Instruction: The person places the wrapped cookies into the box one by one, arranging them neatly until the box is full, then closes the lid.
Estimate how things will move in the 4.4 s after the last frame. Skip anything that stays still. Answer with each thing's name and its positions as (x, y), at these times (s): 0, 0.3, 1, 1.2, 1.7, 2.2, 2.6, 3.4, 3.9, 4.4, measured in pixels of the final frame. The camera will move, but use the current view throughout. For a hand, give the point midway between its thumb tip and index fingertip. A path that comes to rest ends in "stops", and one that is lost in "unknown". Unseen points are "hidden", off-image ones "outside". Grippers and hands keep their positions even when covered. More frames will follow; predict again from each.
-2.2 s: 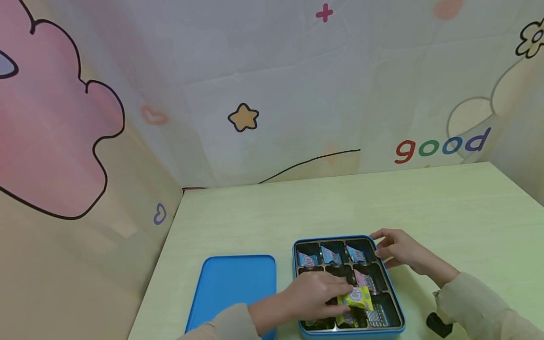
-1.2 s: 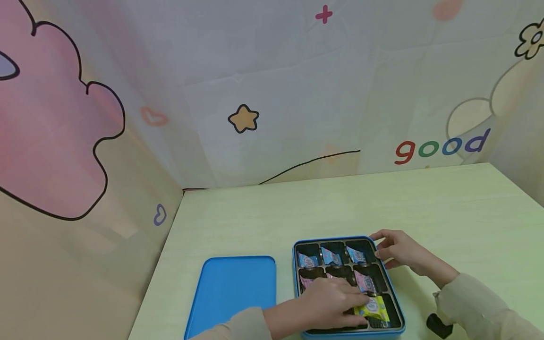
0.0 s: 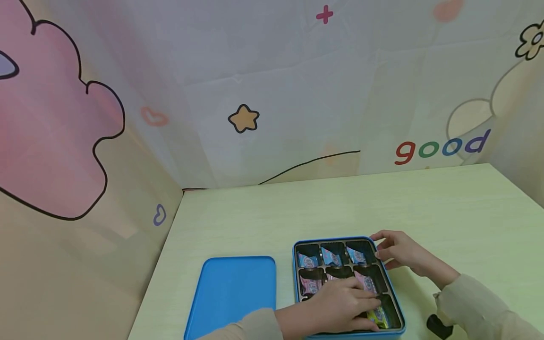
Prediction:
left hand: (376, 307) (374, 308) (360, 301) (355, 299) (337, 292) (320, 282) (307, 273) (279, 253) (265, 250) (248, 248)
right hand: (368, 242) (368, 242) (368, 242) (368, 242) (368, 242) (366, 238) (364, 231) (349, 225) (337, 228) (327, 231)

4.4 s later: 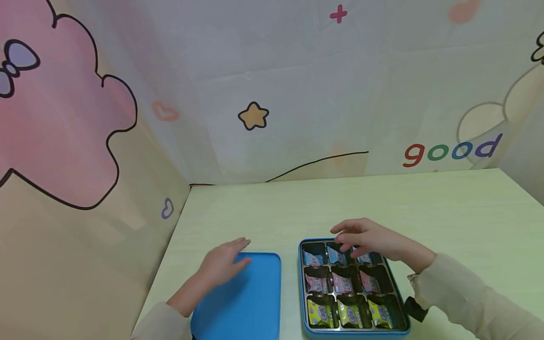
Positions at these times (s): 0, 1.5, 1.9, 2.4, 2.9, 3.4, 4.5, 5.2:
blue square lid: (240, 296) (240, 296) (240, 296) (240, 296) (240, 296) (239, 296) (236, 292) (231, 286)
left hand: (254, 245) (222, 247) (218, 250) (217, 254) (216, 256) (217, 261) (212, 254) (206, 248)
right hand: (333, 230) (288, 239) (279, 246) (273, 252) (270, 258) (269, 262) (273, 254) (274, 248)

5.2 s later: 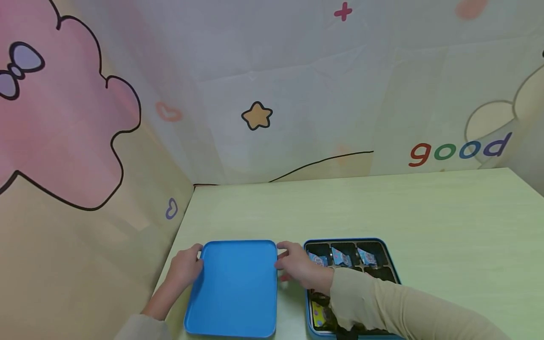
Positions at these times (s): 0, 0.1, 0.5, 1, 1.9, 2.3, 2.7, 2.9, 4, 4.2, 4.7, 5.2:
blue square lid: (235, 287) (234, 286) (235, 285) (238, 273) (244, 251) (250, 239) (256, 231) (258, 226) (278, 215) (283, 215) (295, 215) (305, 219)
left hand: (210, 248) (209, 247) (209, 244) (210, 232) (213, 216) (216, 212) (221, 207) (224, 205) (240, 202) (244, 203) (255, 206) (264, 212)
right hand: (278, 249) (278, 248) (280, 245) (283, 236) (288, 219) (293, 212) (298, 206) (301, 202) (323, 193) (327, 194) (338, 197) (349, 203)

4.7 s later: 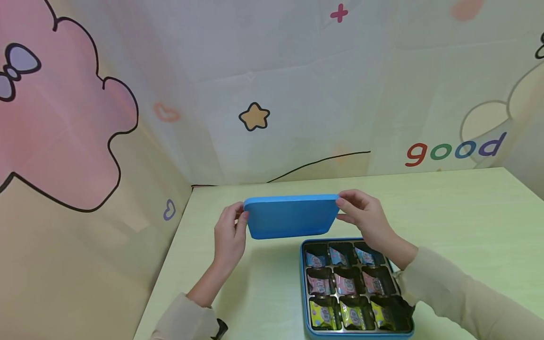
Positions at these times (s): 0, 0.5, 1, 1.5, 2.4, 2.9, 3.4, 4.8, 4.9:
blue square lid: (292, 215) (302, 219) (309, 222) (316, 225) (328, 232) (334, 240) (342, 249) (348, 262) (348, 263)
left hand: (253, 206) (262, 213) (268, 216) (275, 221) (288, 233) (297, 245) (304, 259) (322, 282) (323, 284)
right hand: (335, 197) (346, 203) (353, 208) (358, 213) (369, 217) (374, 227) (379, 233) (381, 246) (381, 246)

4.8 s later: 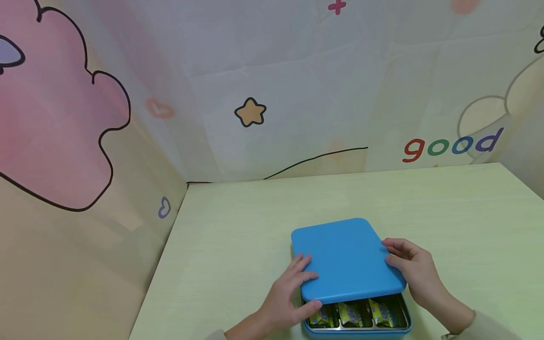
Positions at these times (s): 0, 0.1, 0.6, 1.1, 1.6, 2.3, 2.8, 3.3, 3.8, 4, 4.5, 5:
blue square lid: (346, 260) (346, 261) (349, 265) (350, 270) (351, 274) (352, 281) (352, 281) (349, 273) (345, 260) (343, 254) (342, 248) (342, 247)
blue cookie box with compartments: (353, 285) (353, 285) (353, 285) (353, 285) (353, 285) (353, 285) (352, 287) (349, 281) (345, 267) (344, 261) (342, 255) (342, 256)
left hand: (320, 280) (321, 282) (322, 290) (321, 294) (322, 300) (322, 311) (321, 313) (319, 304) (315, 289) (315, 282) (318, 274) (319, 274)
right hand: (379, 243) (380, 243) (380, 244) (380, 247) (381, 251) (382, 252) (380, 254) (376, 248) (372, 238) (370, 233) stops

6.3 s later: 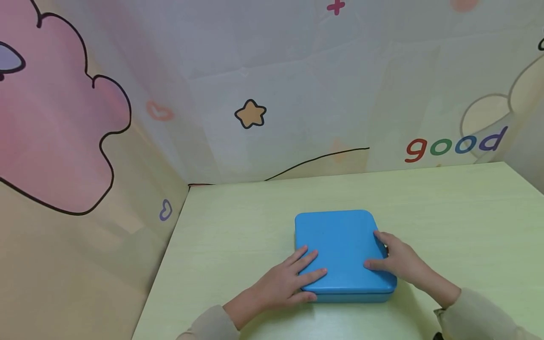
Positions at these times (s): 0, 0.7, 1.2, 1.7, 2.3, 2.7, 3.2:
right hand: (365, 242) (356, 228) unknown

